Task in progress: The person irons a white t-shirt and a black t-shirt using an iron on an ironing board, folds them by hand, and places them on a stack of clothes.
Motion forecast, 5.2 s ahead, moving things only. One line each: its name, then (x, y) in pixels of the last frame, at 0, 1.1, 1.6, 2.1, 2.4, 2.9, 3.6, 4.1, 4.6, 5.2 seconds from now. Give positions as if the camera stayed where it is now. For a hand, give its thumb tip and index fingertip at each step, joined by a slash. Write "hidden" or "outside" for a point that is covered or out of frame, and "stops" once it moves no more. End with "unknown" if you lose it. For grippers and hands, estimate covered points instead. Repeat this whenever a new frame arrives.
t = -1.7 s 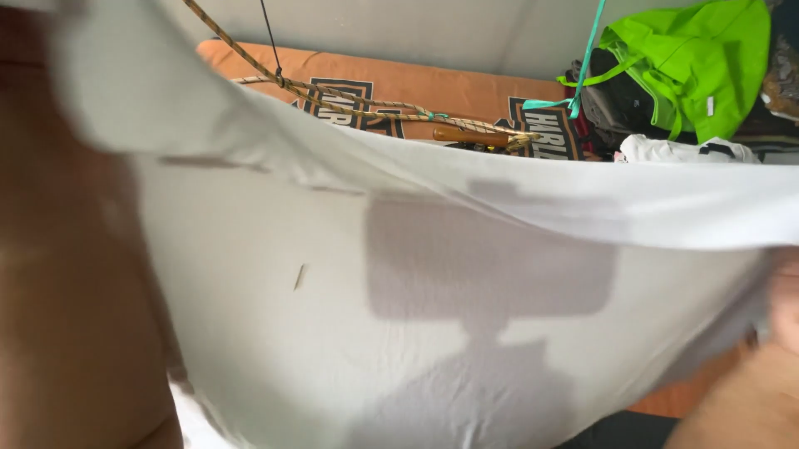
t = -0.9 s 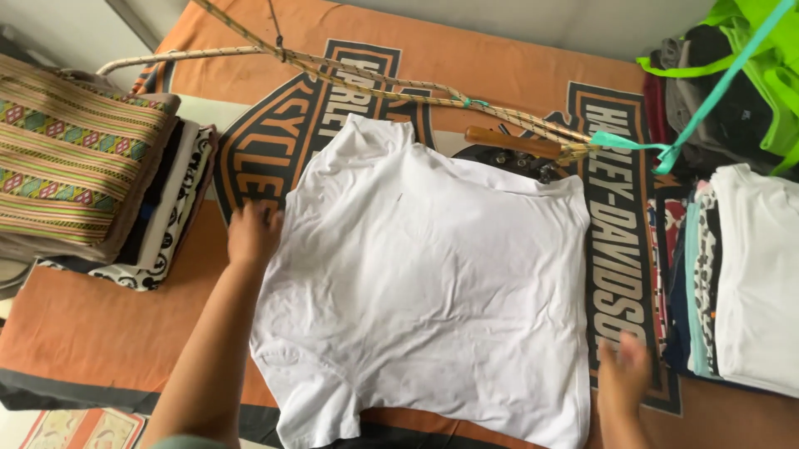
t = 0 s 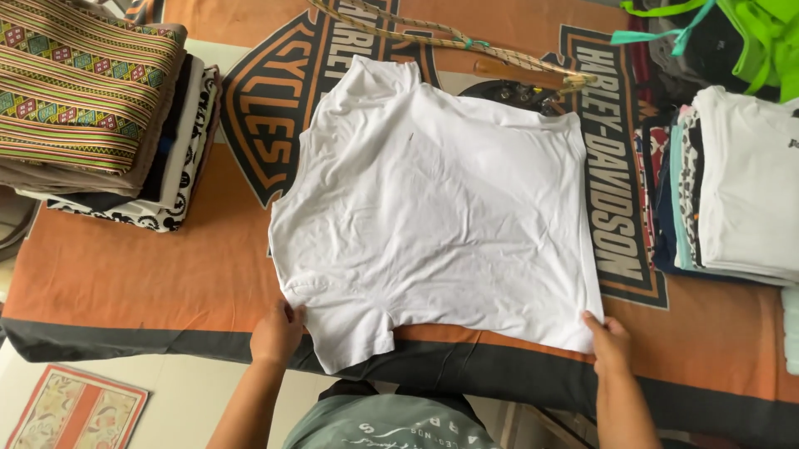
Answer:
white t-shirt: (431, 218) (431, 242) (440, 232) (448, 210) (447, 205) (441, 205) (442, 209) (438, 212) (431, 229) (433, 225)
left hand: (298, 308)/(290, 323) (304, 383)/(297, 382) (306, 299)/(306, 295) (336, 171)/(332, 165) (289, 209)/(277, 203) (282, 261)/(268, 253) (277, 258)/(267, 265) (271, 254)/(263, 261) (259, 288)/(247, 294) (420, 315)/(414, 279)
right hand: (585, 312)/(590, 323) (597, 373)/(606, 382) (634, 331)/(629, 317) (602, 260)/(600, 244) (606, 282)/(614, 273) (588, 293)/(599, 295) (594, 304)/(596, 304) (607, 304)/(604, 299) (595, 326)/(594, 329) (549, 274)/(544, 265)

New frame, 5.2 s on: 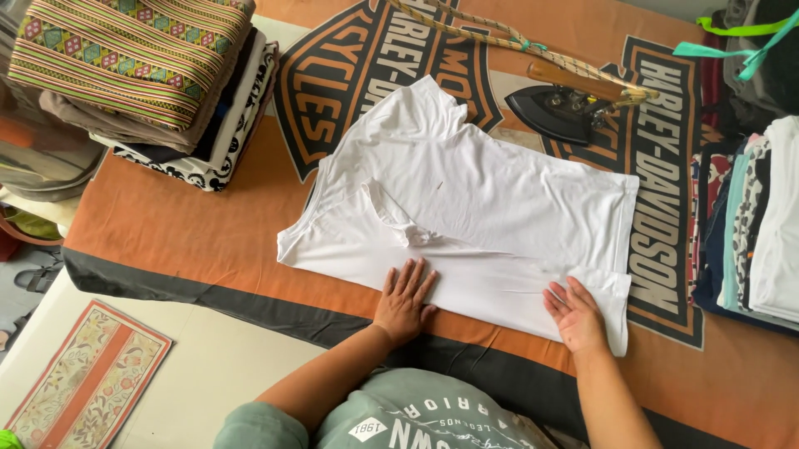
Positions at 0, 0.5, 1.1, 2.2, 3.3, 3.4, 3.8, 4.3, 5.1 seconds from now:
left hand: (433, 305)/(432, 269) (336, 266)/(298, 241) (335, 267)/(297, 243) (378, 240)/(368, 213) (357, 209)/(352, 208) (359, 210)/(354, 206) (357, 204)/(370, 194) (361, 207)/(368, 188) (350, 186)/(333, 168)
right hand: (572, 286)/(567, 276) (490, 220)/(492, 212) (441, 189)/(440, 187) (416, 239)/(419, 248) (420, 264)/(425, 252) (412, 263)/(418, 245) (412, 258)/(409, 249) (415, 256)/(416, 253) (559, 280)/(592, 268)

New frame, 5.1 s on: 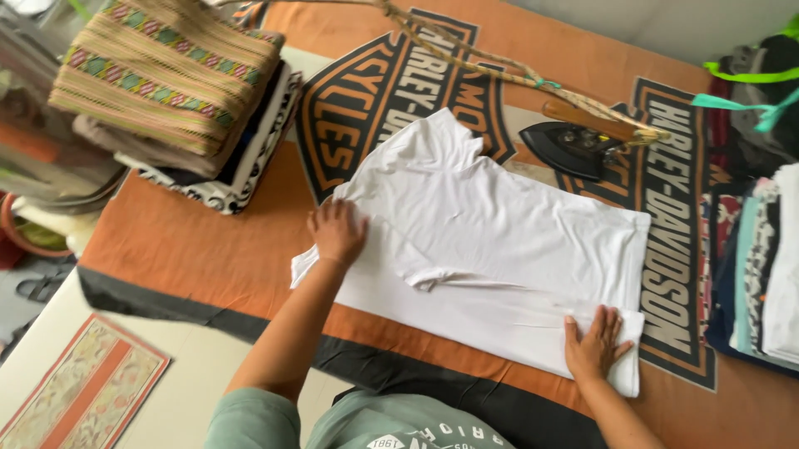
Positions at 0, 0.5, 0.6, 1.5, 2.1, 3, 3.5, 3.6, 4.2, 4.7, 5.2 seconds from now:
white t-shirt: (472, 252) (475, 253) (476, 252) (485, 258) (475, 274) (470, 282) (469, 281) (471, 281) (471, 281) (461, 278) (461, 278)
left hand: (366, 216)/(349, 197) (350, 176)/(334, 182) (345, 172)/(329, 174) (423, 132)/(415, 124) (367, 190)/(373, 188) (370, 235)/(362, 234) (364, 233)/(359, 225) (368, 233)/(365, 225) (361, 180)/(351, 173) (357, 177)/(352, 169) (436, 243)/(428, 213)
right hand: (571, 317)/(604, 306) (600, 259)/(624, 245) (601, 260)/(626, 245) (626, 222)/(629, 213) (651, 299)/(654, 293) (452, 249)/(456, 242) (440, 245)/(445, 244) (442, 247)/(447, 241) (425, 263)/(435, 234) (491, 273)/(510, 252) (542, 267)/(580, 256)

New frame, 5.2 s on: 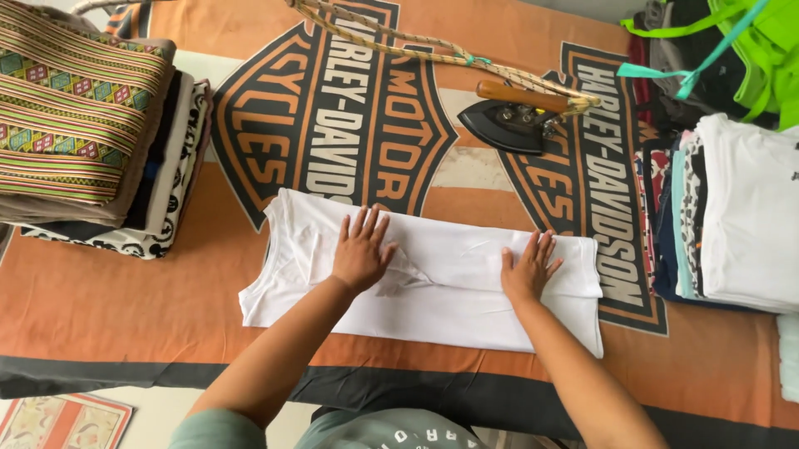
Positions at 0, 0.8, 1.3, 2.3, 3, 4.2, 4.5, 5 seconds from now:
white t-shirt: (422, 277) (422, 277) (428, 281) (443, 286) (544, 325) (397, 280) (392, 284) (402, 280)
left hand: (395, 247)/(382, 216) (441, 262)/(427, 228) (480, 267)/(453, 229) (490, 279)/(460, 243) (536, 300)/(518, 262) (345, 253)/(343, 226) (339, 258)/(332, 233) (345, 292)/(314, 243)
right hand: (505, 249)/(540, 232) (579, 280)/(612, 276) (565, 286)/(588, 286) (590, 286)/(587, 273) (686, 313)/(679, 262) (418, 268)/(434, 238) (449, 259)/(469, 236) (445, 293)/(473, 258)

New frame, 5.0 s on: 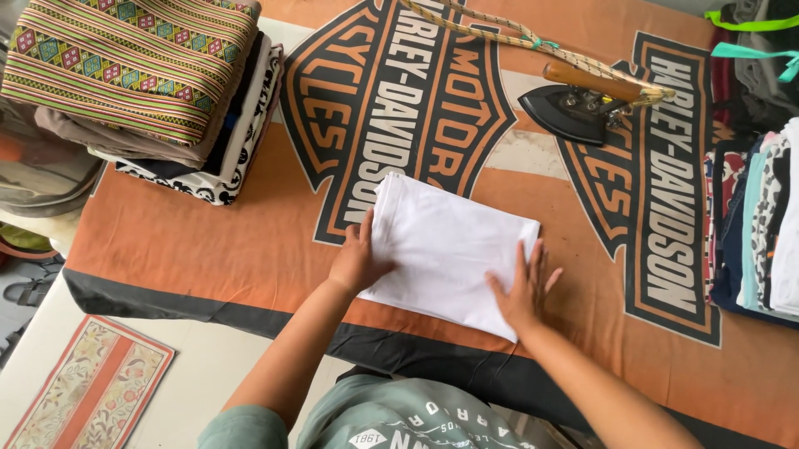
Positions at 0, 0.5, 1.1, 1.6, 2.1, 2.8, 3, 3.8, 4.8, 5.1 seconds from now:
white t-shirt: (447, 256) (447, 258) (447, 258) (445, 259) (499, 251) stops
black iron with wooden handle: (571, 110) (571, 110) (571, 110) (571, 110) (571, 110) (570, 109) (571, 106) (509, 213) (483, 288) (527, 282)
left hand: (392, 260)/(367, 209) (449, 270)/(441, 224) unknown
right hand: (488, 274)/(520, 243) (490, 255)/(517, 227) (513, 266)/(524, 268) (519, 256)/(527, 254) (557, 234)/(577, 212) (571, 97)/(579, 69) (578, 92)/(573, 79) (516, 202)/(512, 190) (498, 285)/(483, 254) (543, 277)/(534, 249)

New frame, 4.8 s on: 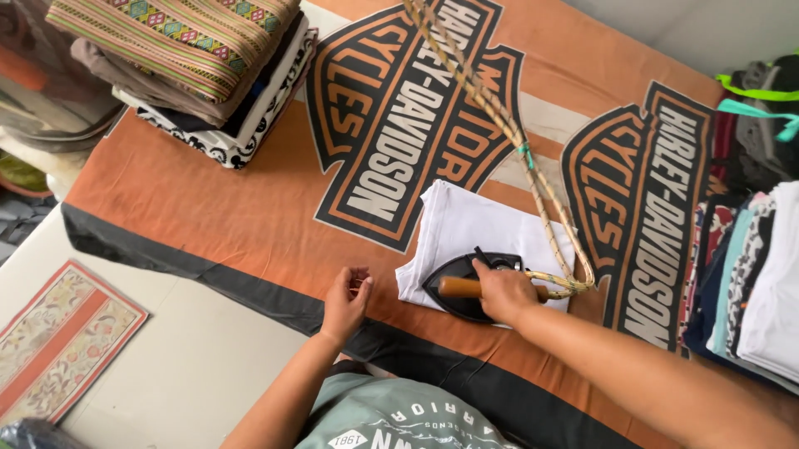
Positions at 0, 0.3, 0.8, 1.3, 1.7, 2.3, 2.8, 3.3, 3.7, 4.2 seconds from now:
white t-shirt: (489, 252) (489, 252) (489, 252) (489, 252) (489, 252) (489, 252) (494, 268) (575, 268) (563, 166) (488, 212)
black iron with wooden handle: (474, 287) (517, 288) (549, 248) (599, 182) (600, 149) (636, 171) stops
left hand: (372, 278)/(367, 273) (413, 287)/(410, 269) (430, 270)/(434, 246) (427, 268)/(431, 243) (428, 266)/(432, 242) (511, 249)/(518, 240) (578, 238)/(581, 240) (553, 192)/(578, 203) (540, 79)/(559, 72) (447, 276)/(450, 276)
right hand: (488, 290)/(478, 259) (532, 290)/(527, 262) (562, 232)/(560, 230) (600, 179)/(600, 182) (597, 151)/(603, 156) (553, 293)/(570, 287) (551, 307)/(572, 300) (681, 312)/(677, 295) (711, 148)/(712, 139) (545, 290)/(546, 288)

